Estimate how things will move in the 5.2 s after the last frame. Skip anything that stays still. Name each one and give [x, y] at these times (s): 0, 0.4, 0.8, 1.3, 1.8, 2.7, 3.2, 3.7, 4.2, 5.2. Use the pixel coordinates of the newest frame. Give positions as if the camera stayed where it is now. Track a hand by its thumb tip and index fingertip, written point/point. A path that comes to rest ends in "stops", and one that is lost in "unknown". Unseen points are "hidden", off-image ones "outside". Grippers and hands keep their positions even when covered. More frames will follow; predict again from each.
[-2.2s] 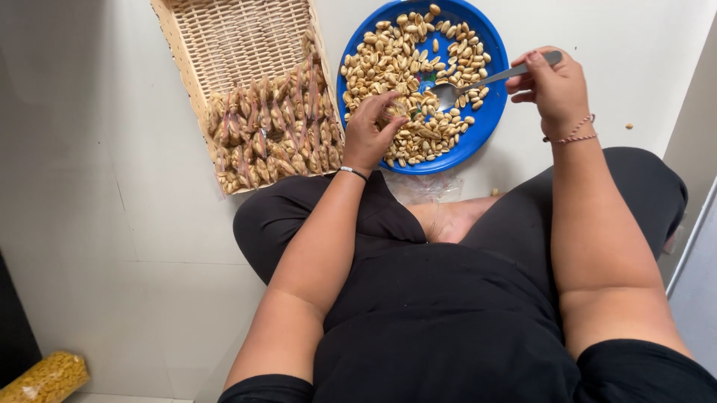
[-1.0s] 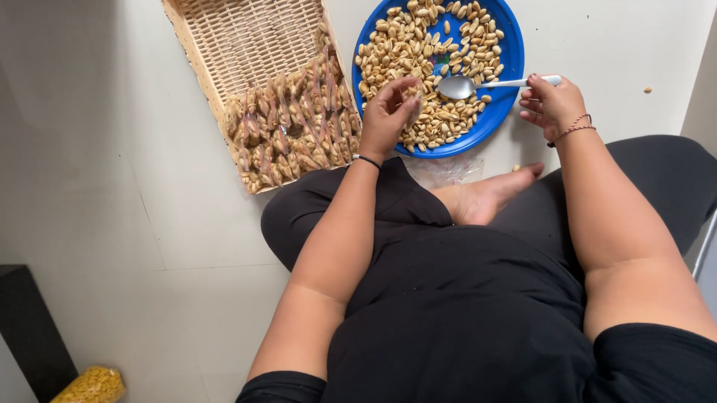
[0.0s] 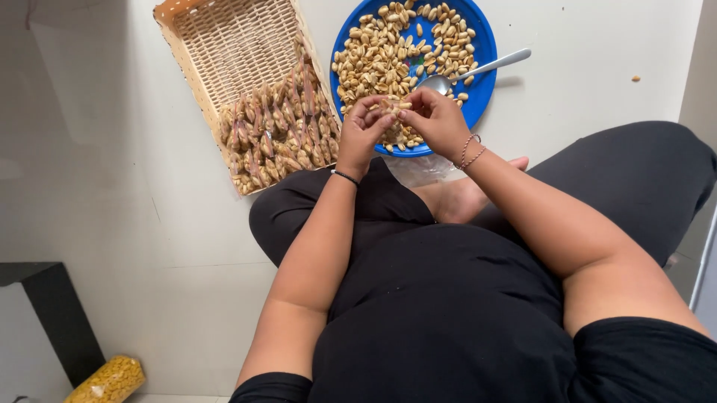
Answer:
small clear plastic bag of peanuts: [393, 119] [395, 120] [395, 124] [395, 126] [394, 130] [398, 126] [402, 110] [401, 112] [404, 111] [278, 49]
left hand: [395, 115]/[387, 96] [395, 112]/[389, 112] [396, 116]/[392, 112] [393, 116]/[393, 111] [397, 121]/[393, 116] [395, 114]/[396, 112] [399, 126]/[398, 111] [403, 129]/[396, 113] [399, 120]/[399, 114] [286, 48]/[281, 54]
right hand: [403, 115]/[406, 106] [402, 112]/[403, 106] [403, 114]/[404, 108] [404, 118]/[403, 113] [405, 120]/[404, 121] [404, 117]/[407, 117] [412, 106]/[412, 103] [406, 120]/[407, 104] [408, 119]/[408, 106] [431, 117]/[427, 107]

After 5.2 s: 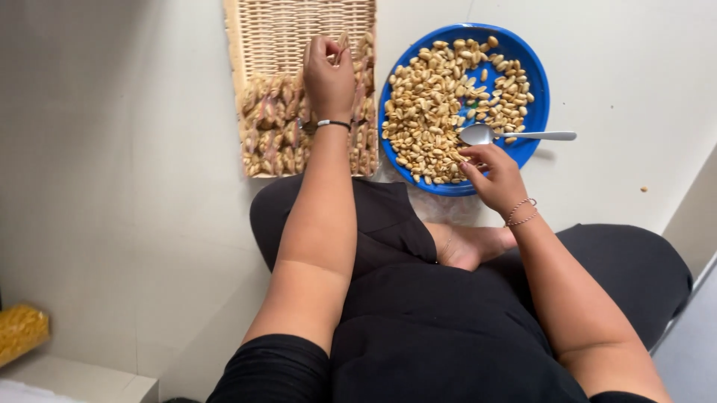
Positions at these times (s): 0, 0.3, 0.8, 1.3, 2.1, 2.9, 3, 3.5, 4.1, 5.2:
small clear plastic bag of peanuts: [335, 50] [351, 64] hidden hidden hidden hidden hidden hidden hidden hidden
small clear zip bag: hidden hidden hidden [452, 166] [483, 124] [473, 123] [466, 116] [472, 129] [475, 138] [440, 116]
left hand: [343, 52]/[337, 57] [356, 58]/[351, 67] [364, 35]/[358, 38] [412, 49]/[413, 42] [462, 128]/[468, 124] [463, 135]/[461, 138] [460, 130]/[455, 134] [456, 137]/[451, 143] [468, 179]/[489, 120] [463, 143]/[463, 111]
right hand: [464, 166]/[462, 155] [462, 169]/[461, 160] [448, 212]/[429, 190] [471, 166]/[466, 165] [516, 123]/[514, 120] [473, 139]/[476, 141] [475, 143]/[489, 134] [479, 135]/[478, 141] [486, 134]/[483, 140] [545, 135]/[577, 112]

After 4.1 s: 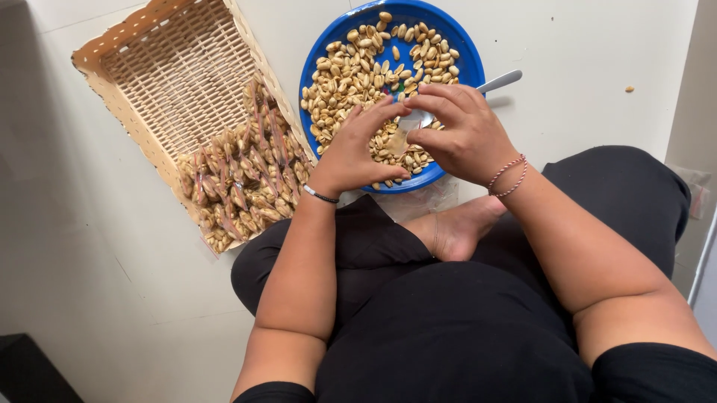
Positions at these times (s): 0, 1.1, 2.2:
metal spoon: [477, 91] [477, 91] [431, 92]
small clear zip bag: [401, 135] [358, 128] [329, 116]
left hand: [415, 179]/[409, 109] [393, 144]/[377, 113] [364, 115]/[342, 101]
right hand: [409, 129]/[409, 135] [493, 87]/[516, 48] [462, 69]/[445, 80]

